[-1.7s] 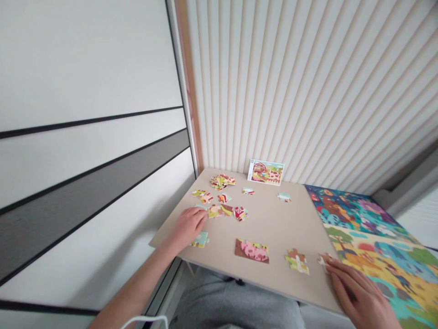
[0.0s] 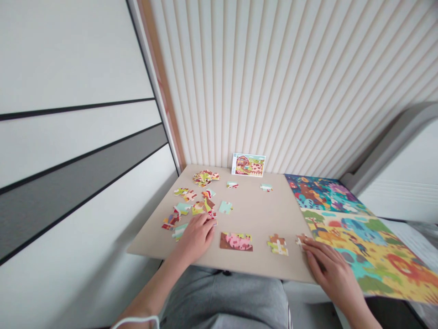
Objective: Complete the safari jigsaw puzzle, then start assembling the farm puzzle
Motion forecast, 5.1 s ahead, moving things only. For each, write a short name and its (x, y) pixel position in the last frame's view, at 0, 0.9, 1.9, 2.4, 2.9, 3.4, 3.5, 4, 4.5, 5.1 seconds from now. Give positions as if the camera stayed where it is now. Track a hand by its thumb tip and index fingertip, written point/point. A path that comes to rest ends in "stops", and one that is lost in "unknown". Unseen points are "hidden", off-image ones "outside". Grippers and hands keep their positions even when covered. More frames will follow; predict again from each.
right hand: (310, 257)/(303, 249) (308, 255)/(306, 250) (308, 258)/(307, 250) (316, 253)/(315, 244) (320, 252)/(312, 243) (327, 249)/(318, 241) (326, 246)/(316, 241) (323, 241)/(318, 232) (322, 240)/(317, 228) (336, 247)/(325, 232)

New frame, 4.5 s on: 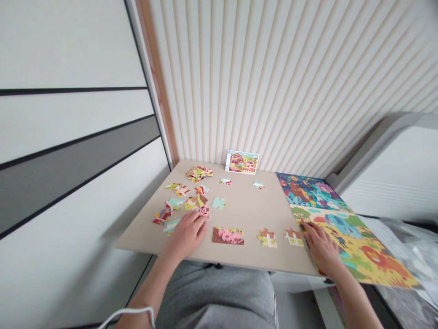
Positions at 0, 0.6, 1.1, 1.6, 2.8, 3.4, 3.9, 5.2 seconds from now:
purple and red puzzle piece: (163, 215) (163, 215) (163, 215) (163, 215) (163, 215) (164, 213) (163, 217) (186, 205)
left hand: (205, 224)/(210, 221) (205, 224)/(210, 222) (205, 224)/(210, 222) (205, 224)/(208, 223) (208, 247)/(214, 241) (166, 219)/(167, 211) (164, 221)/(159, 216) (178, 208)/(179, 203)
right hand: (307, 234)/(303, 223) (319, 241)/(310, 227) (315, 241)/(310, 224) (315, 238)/(309, 227) (268, 231)/(263, 223) (267, 231)/(262, 223) (266, 231)/(262, 224) (247, 224)/(241, 217)

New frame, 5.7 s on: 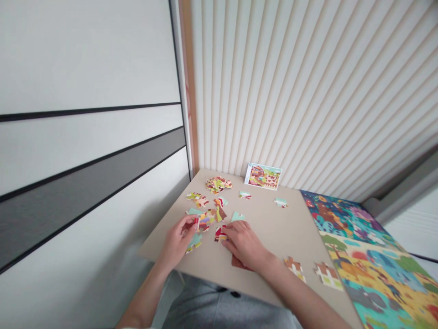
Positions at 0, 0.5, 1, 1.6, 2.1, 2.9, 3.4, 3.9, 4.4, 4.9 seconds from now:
red barn window puzzle piece: (221, 234) (246, 202) stops
purple and red puzzle piece: (202, 224) (201, 228) (201, 229) (201, 229) (202, 229) (203, 229) (214, 234) stops
cow pattern puzzle piece: hidden hidden hidden hidden hidden hidden hidden hidden (232, 179) (221, 204)
yellow-green puzzle piece: hidden hidden hidden hidden hidden hidden (218, 184) (218, 184) (217, 185) (203, 175)
left hand: (197, 226)/(198, 219) (198, 228)/(201, 221) (198, 228)/(201, 221) (199, 228)/(202, 222) (199, 228)/(202, 222) (199, 229)/(202, 222) (212, 227)/(216, 219) (219, 189)/(220, 181) (216, 191)/(218, 178) (206, 181)/(203, 170)
right hand: (224, 244)/(222, 236) (247, 206)/(244, 204) (245, 206)/(243, 205) (246, 207)/(243, 205) (246, 207)/(243, 204) (247, 205)/(241, 203) (239, 195)/(234, 192) unknown

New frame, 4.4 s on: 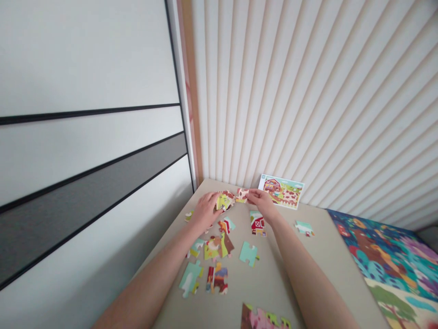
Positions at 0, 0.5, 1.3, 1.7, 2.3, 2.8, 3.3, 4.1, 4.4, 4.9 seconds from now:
white fence puzzle piece: hidden hidden (225, 209) (223, 210) (240, 188) (253, 194) outside outside outside outside
cow pattern puzzle piece: (242, 195) (227, 230) (223, 243) stops
yellow-green puzzle piece: (223, 202) (206, 190) (209, 191) (210, 192) (217, 195) (220, 197) hidden hidden hidden hidden
left hand: (221, 209)/(224, 194) (210, 197)/(206, 184) (212, 198)/(210, 185) (211, 198)/(209, 185) (221, 202)/(219, 188) (223, 200)/(225, 193) outside/(287, 311) outside outside outside
right hand: (246, 195)/(244, 193) (234, 217)/(231, 214) (233, 202)/(231, 206) (229, 207)/(230, 205) (244, 192)/(244, 192) (259, 203)/(261, 202) outside/(336, 324) outside outside outside

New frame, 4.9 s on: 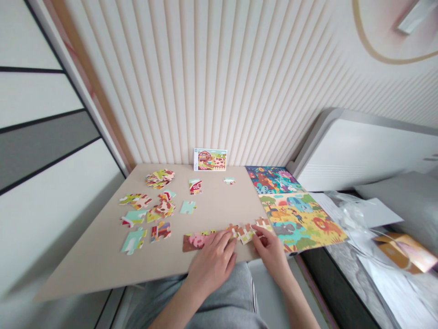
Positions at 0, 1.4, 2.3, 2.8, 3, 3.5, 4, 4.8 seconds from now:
left hand: (234, 254)/(239, 242) (235, 255)/(245, 240) (245, 267)/(245, 241) (220, 271)/(226, 262) (201, 262)/(208, 248) (202, 260)/(212, 242) (203, 260)/(213, 241) (203, 261)/(210, 244)
right hand: (254, 235)/(252, 227) (262, 229)/(258, 220) (257, 234)/(252, 228) (251, 237)/(245, 227) (242, 244)/(236, 229) (237, 238)/(229, 231) (232, 238)/(224, 233) (243, 239)/(235, 233)

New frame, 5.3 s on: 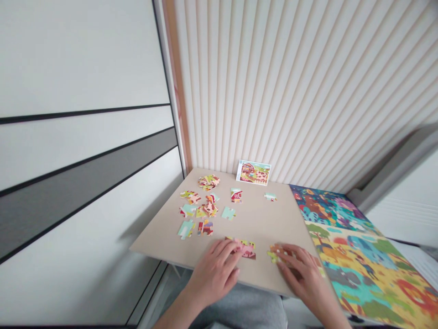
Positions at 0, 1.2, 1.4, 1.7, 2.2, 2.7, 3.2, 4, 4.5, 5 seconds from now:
barn roof and sky puzzle piece: (213, 198) (213, 198) (213, 198) (213, 198) (213, 198) (213, 198) (226, 192) (243, 192) stops
left hand: (239, 270)/(246, 255) (236, 210)/(241, 208) (239, 200)/(241, 193) (235, 200)/(240, 192) (203, 190)/(207, 188) (203, 203)/(207, 200) (206, 208)/(212, 206) (232, 200)/(238, 199) stops
right hand: (283, 265)/(277, 255) (286, 262)/(281, 260) (286, 262)/(280, 260) (286, 263)/(281, 260) (248, 229)/(244, 228) (216, 201)/(221, 201) (231, 188)/(230, 186) (249, 191)/(248, 188) (246, 192)/(245, 191) (276, 201)/(274, 198)

